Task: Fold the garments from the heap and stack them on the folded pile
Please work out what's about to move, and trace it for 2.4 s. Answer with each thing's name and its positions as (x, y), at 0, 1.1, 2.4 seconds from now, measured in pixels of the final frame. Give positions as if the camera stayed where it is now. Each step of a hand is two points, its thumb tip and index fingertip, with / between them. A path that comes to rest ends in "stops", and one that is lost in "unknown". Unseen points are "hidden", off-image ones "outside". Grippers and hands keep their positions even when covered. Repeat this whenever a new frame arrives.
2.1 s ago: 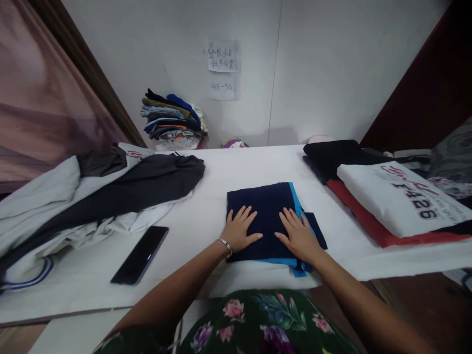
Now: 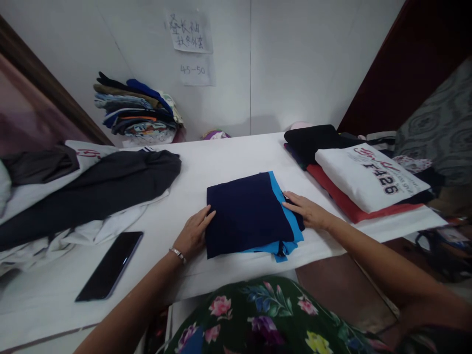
left hand: (207, 230)/(216, 212) (208, 190)/(217, 196) (220, 203)/(225, 207)

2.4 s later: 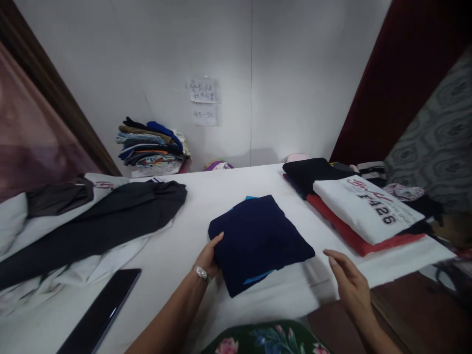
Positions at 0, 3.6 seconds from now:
navy garment with light blue trim: (258, 241) (319, 168)
left hand: (227, 234)/(232, 238) (292, 201)/(288, 200)
right hand: (326, 262)/(321, 258) (331, 176)/(333, 174)

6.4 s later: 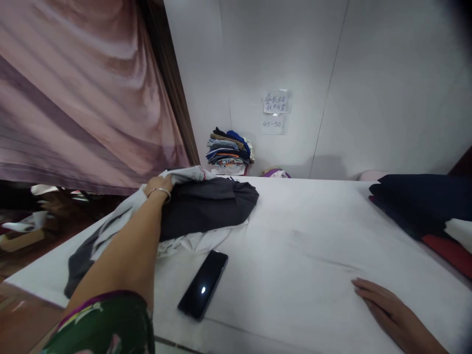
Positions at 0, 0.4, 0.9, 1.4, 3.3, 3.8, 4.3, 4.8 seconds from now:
light gray hoodie with dark gray hood and sleeves: (147, 195) (253, 198) (321, 254) (325, 256) (296, 239) (294, 239) (326, 261) (316, 288)
left hand: (173, 170)/(168, 181) (297, 185)/(288, 187) (385, 298)/(367, 286) (320, 239)/(311, 228) (231, 206)/(228, 202) (288, 320)/(285, 292) (302, 311)/(310, 296) (245, 300)/(246, 289)
right hand: (368, 307)/(354, 293) (368, 301)/(354, 293) (380, 288)/(365, 278) (380, 291)/(365, 272) (430, 269)/(446, 250) (370, 258)/(361, 233) (406, 265)/(390, 267) (360, 257)/(340, 239)

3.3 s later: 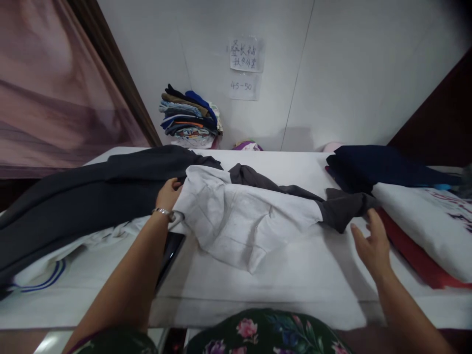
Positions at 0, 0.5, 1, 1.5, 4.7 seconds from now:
light gray hoodie with dark gray hood and sleeves: (247, 216) (249, 213) (261, 229) (236, 250) (252, 209)
left hand: (184, 187)/(180, 181) (239, 284)/(238, 262) (251, 274)/(260, 261) (180, 287)/(184, 275) (226, 148)/(224, 147)
right hand: (352, 226)/(365, 210) (313, 222)/(309, 202) (332, 229)/(323, 230) (301, 225)/(289, 211) (320, 152)/(319, 148)

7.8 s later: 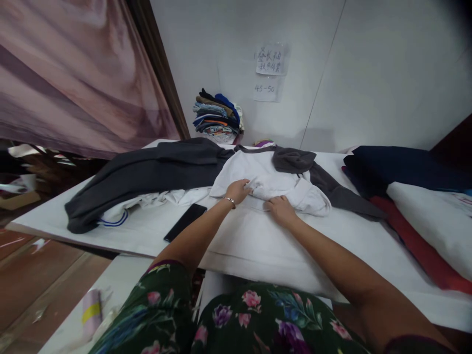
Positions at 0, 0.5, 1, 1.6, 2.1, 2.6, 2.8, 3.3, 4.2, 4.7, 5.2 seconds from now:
light gray hoodie with dark gray hood and sleeves: (269, 182) (267, 196) (266, 195) (265, 192) (256, 204) (259, 209) (259, 207) (263, 213) (282, 208) stops
left hand: (250, 188)/(250, 184) (253, 225)/(258, 229) (260, 248)/(273, 232) (219, 212)/(223, 204) (194, 212)/(201, 209) (193, 215)/(203, 210) (198, 209)/(208, 202) (221, 178)/(218, 176) (235, 210)/(233, 208) (227, 207)/(223, 204) unknown
right hand: (268, 207)/(267, 209) (274, 249)/(270, 253) (273, 236)/(269, 240) (284, 234)/(270, 224) (273, 269)/(263, 255) unknown

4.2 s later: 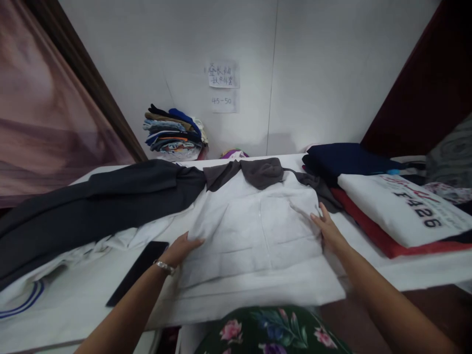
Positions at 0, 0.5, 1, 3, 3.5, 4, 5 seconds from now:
light gray hoodie with dark gray hood and sleeves: (254, 221) (255, 226) (254, 225) (258, 202) (259, 212) (260, 236) (255, 219)
left hand: (203, 239)/(202, 235) (192, 239)/(188, 235) unknown
right hand: (310, 214)/(319, 204) (327, 230)/(334, 211) (340, 227)/(336, 212) (342, 207)/(335, 205) (360, 217)/(355, 215) (348, 239)/(343, 224) (287, 163)/(289, 164)

